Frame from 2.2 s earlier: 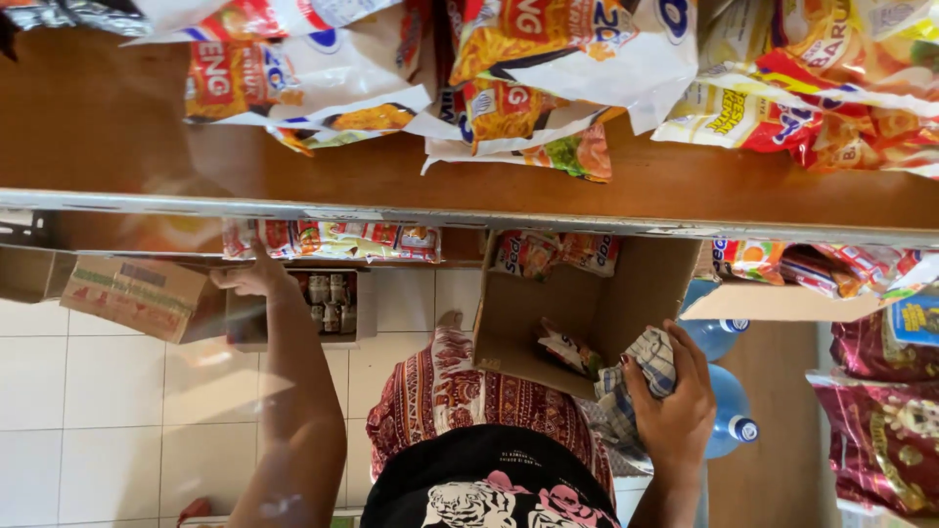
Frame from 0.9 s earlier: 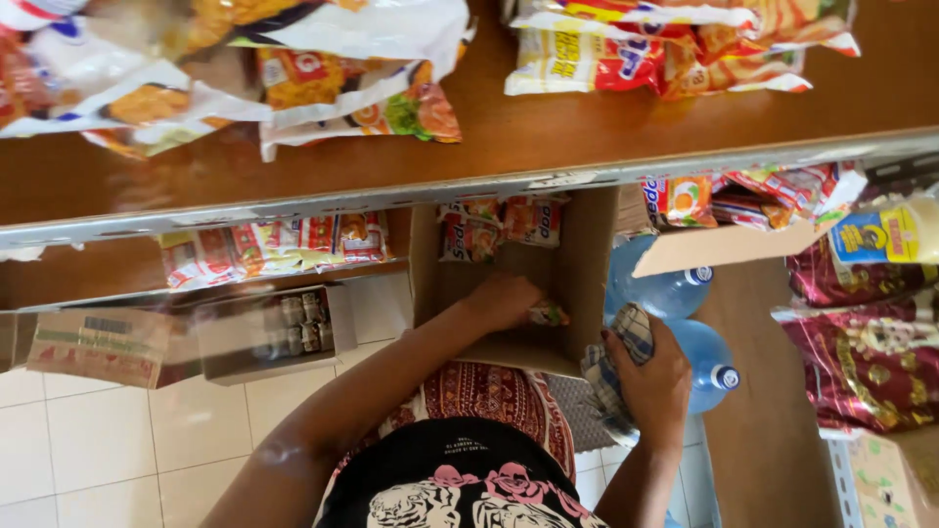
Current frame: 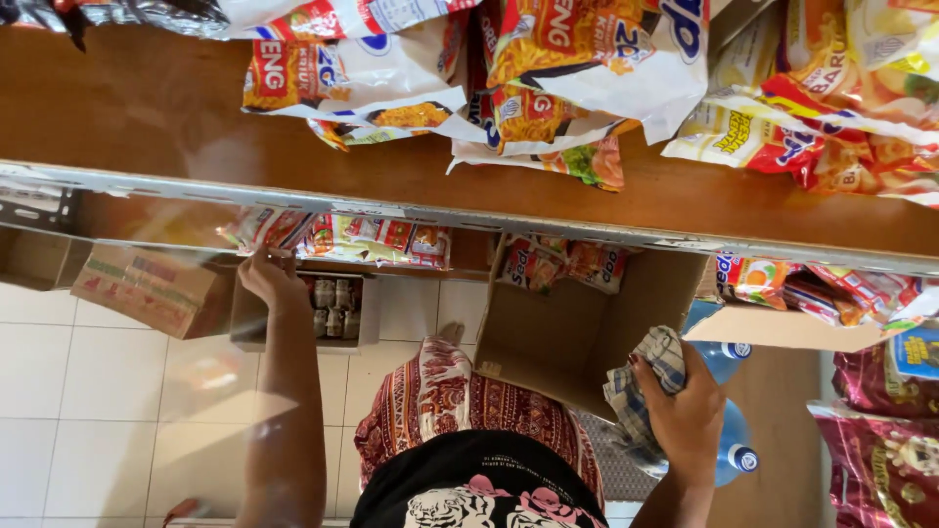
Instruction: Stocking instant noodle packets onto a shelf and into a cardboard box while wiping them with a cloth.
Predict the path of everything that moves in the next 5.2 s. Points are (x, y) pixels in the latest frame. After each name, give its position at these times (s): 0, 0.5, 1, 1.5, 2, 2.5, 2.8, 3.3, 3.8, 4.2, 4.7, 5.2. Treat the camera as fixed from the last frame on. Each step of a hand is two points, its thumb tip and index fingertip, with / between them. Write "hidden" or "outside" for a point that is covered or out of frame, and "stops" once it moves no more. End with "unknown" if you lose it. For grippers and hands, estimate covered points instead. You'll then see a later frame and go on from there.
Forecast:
open Mie Sedaap cardboard box: (587, 320) (585, 316) (584, 312) (585, 292) (589, 279) (594, 282) (589, 297) (582, 306) (572, 306) (574, 312) (586, 320) (589, 302)
checkered cloth: (643, 384) (646, 391) (645, 378) (647, 376) (639, 361) (644, 364) (635, 369) (598, 382) (588, 384) (590, 386) (606, 395) (615, 386)
instant noodle packet: (270, 230) (272, 238) (286, 211) (286, 211) (286, 211) (286, 211) (286, 211) (286, 211) hidden hidden hidden hidden
instant noodle packet: (531, 265) (531, 265) (531, 265) (536, 242) (542, 233) (552, 225) (594, 237) (395, 280) (262, 214) (269, 234) (280, 226) (280, 226)
left hand: (262, 247)/(259, 254) (275, 246)/(272, 260) (536, 302)/(542, 284) (563, 228)/(567, 228) (579, 204)/(580, 203) (556, 187)/(554, 185) (569, 228)/(572, 226) (327, 322)/(322, 333) (264, 221)/(249, 207) (303, 229)/(298, 237) (394, 277)/(363, 272) (572, 241)/(573, 244)
right hand: (639, 359)/(662, 346) (645, 363)/(670, 349) (640, 354)/(677, 334) (644, 347)/(678, 324) (637, 339)/(670, 319) (638, 343)/(670, 323) (632, 345)/(667, 314) (581, 366)/(604, 315) (574, 368)/(594, 323) (576, 366)/(597, 323) (592, 367)/(617, 328) (608, 361)/(631, 325)

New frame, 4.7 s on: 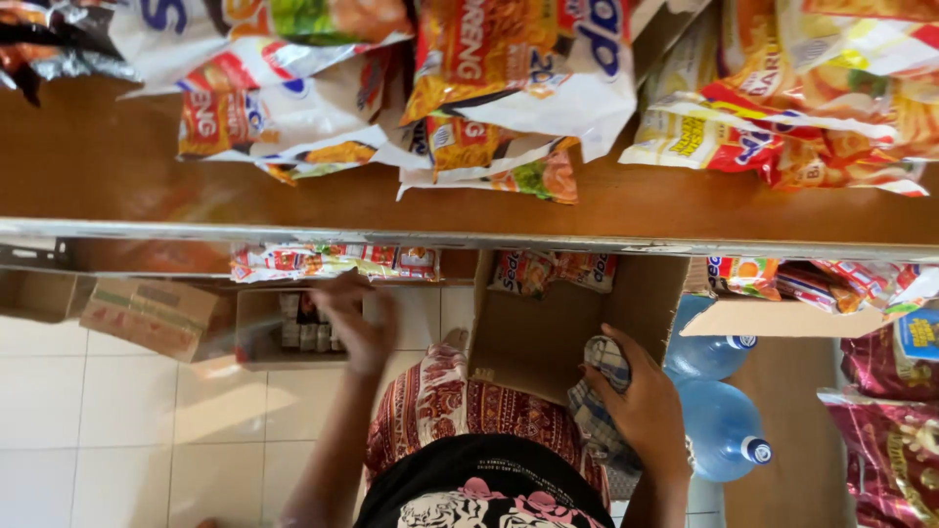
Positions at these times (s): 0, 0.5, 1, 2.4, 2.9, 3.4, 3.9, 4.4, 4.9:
open Mie Sedaap cardboard box: (575, 320) (576, 302) (580, 293) (568, 304) (569, 313) (572, 316) (550, 317) (584, 309) (579, 309)
checkered cloth: (599, 393) (607, 384) (610, 380) (594, 385) (593, 388) (594, 388) (669, 385) (672, 405) (660, 395)
instant noodle packet: (519, 273) (519, 273) (533, 236) (165, 270) (272, 254) (269, 249) stops
instant noodle packet: (585, 270) (585, 270) (585, 270) (585, 270) (585, 270) (585, 270) (585, 270) (585, 270) (602, 260)
left hand: (383, 289)/(350, 288) (561, 239)/(563, 242) (566, 220)/(567, 223) (182, 291)/(195, 290) (316, 244)/(329, 257) (307, 233)/(303, 248) (355, 289)/(347, 279) (600, 252)/(589, 251) (598, 222)/(599, 209)
right hand: (583, 366)/(606, 325) (598, 359)/(619, 322) (600, 357)/(619, 321) (583, 361)/(606, 331) (580, 364)/(596, 331) (580, 363)/(597, 329) (657, 358)/(703, 356) (666, 376)/(705, 376) (660, 373)/(696, 368)

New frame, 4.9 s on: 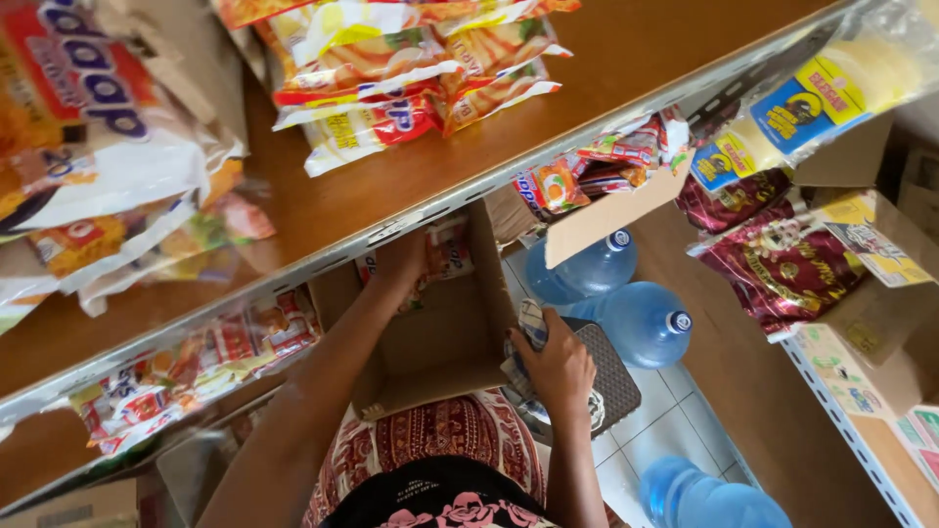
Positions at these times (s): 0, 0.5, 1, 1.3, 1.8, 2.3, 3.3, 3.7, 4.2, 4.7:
open Mie Sedaap cardboard box: (423, 311) (441, 312) (432, 324) (389, 339) (393, 323) (394, 321) (418, 322) (418, 312) (413, 312) (408, 318)
checkered cloth: (525, 349) (538, 360) (500, 361) (416, 403) (429, 393) (428, 395) (522, 357) (518, 354) (515, 354) (512, 361)
instant noodle packet: (445, 255) (395, 369) (196, 406) (219, 376) (300, 326) (310, 314) (281, 305) stops
left hand: (422, 225)/(420, 213) (321, 400)/(308, 406) (135, 478)/(129, 487) (144, 430)/(145, 436) (307, 308)/(299, 313) (310, 301)/(300, 299) (327, 304)/(327, 287) (436, 245)/(435, 228) (441, 241)/(438, 225) (449, 260)/(446, 249)
right hand: (513, 330)/(545, 310) (515, 330)/(546, 305) (478, 338)/(503, 303) (393, 388)/(405, 345) (408, 375)/(426, 340) (407, 376)/(422, 341) (495, 332)/(541, 311) (494, 335)/(534, 308) (504, 338)/(527, 316) (499, 346)/(521, 324)

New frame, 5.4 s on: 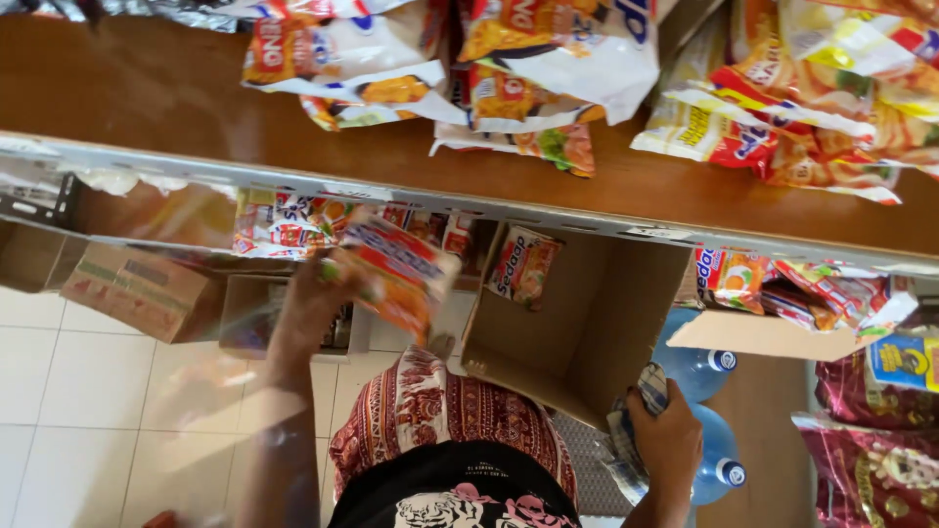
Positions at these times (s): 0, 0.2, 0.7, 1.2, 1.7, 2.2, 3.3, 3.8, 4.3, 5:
checkered cloth: (635, 425) (634, 426) (629, 407) (632, 424) (628, 429) (629, 417) (581, 388) (577, 383) (576, 380) (570, 388)
instant noodle packet: (393, 273) (329, 217) (300, 223) (352, 217) stops
instant noodle packet: (524, 267) (524, 267) (524, 267) (524, 267) (524, 267) (524, 267) (523, 282) (532, 268) (533, 266) (529, 286)
instant noodle packet: hidden hidden hidden hidden hidden hidden (560, 238) (561, 292) (553, 298) (543, 305)
left hand: (364, 277)/(356, 257) (300, 207)/(283, 205) (292, 198)/(260, 197) (483, 296)/(457, 251) (479, 316)/(472, 278) (509, 290)/(508, 249) (544, 240)/(513, 217) (544, 242)/(538, 254) (570, 236)/(563, 233) (540, 252)/(545, 243)
right hand: (631, 389)/(666, 378) (626, 387)/(655, 378) (623, 372)/(659, 368) (627, 398)/(650, 383) (624, 404)/(647, 387) (625, 405)/(645, 385) (573, 363)/(590, 325) (596, 337)/(592, 333) (583, 346)/(581, 332) (569, 351)/(576, 329)

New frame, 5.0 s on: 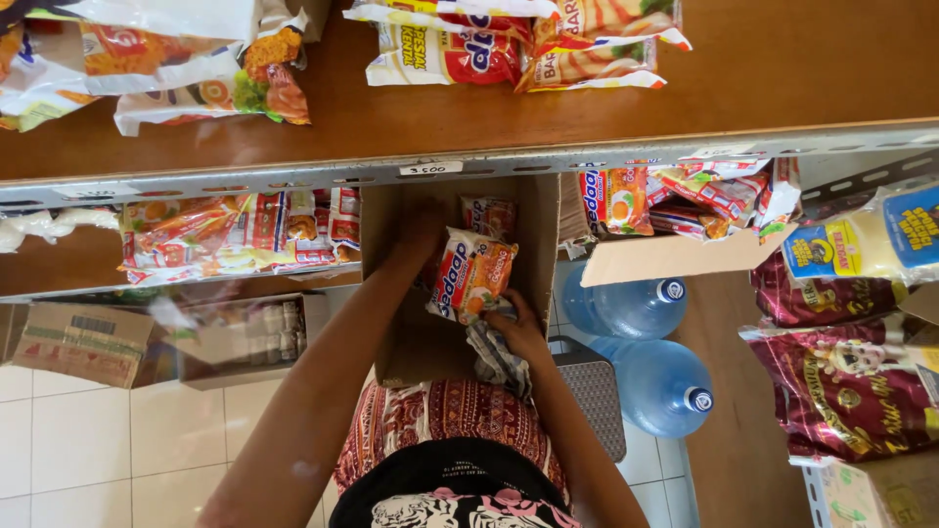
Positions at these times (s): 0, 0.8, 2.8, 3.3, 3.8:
open Mie Sedaap cardboard box: (458, 282) (458, 282) (436, 281) (440, 276) (440, 274)
checkered cloth: (497, 352) (500, 358) (544, 360) stops
instant noodle packet: (437, 261) (460, 232) hidden hidden hidden
left hand: (442, 225)/(446, 215) (447, 251)/(431, 237) unknown
right hand: (486, 315)/(494, 293) (488, 329)/(499, 292) (553, 313)/(571, 275) (540, 309)/(554, 271) (547, 312)/(555, 279)

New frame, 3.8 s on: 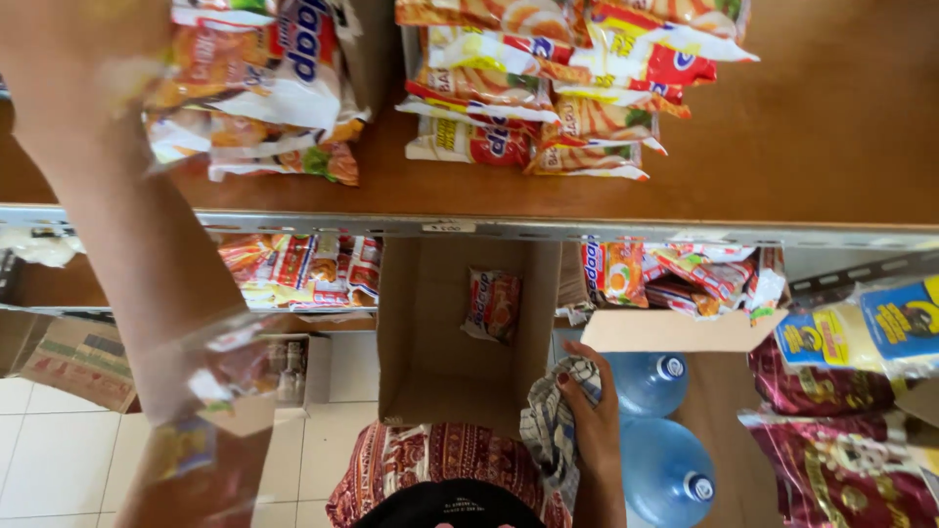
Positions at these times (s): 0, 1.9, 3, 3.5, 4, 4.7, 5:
open Mie Sedaap cardboard box: (467, 331) hidden hidden (563, 486) outside outside outside
checkered cloth: (556, 418) hidden hidden hidden outside outside outside
instant noodle packet: (491, 305) outside outside hidden hidden hidden hidden
left hand: (145, 101)/(115, 51) outside (55, 238)/outside (446, 470)/(449, 376) outside outside outside

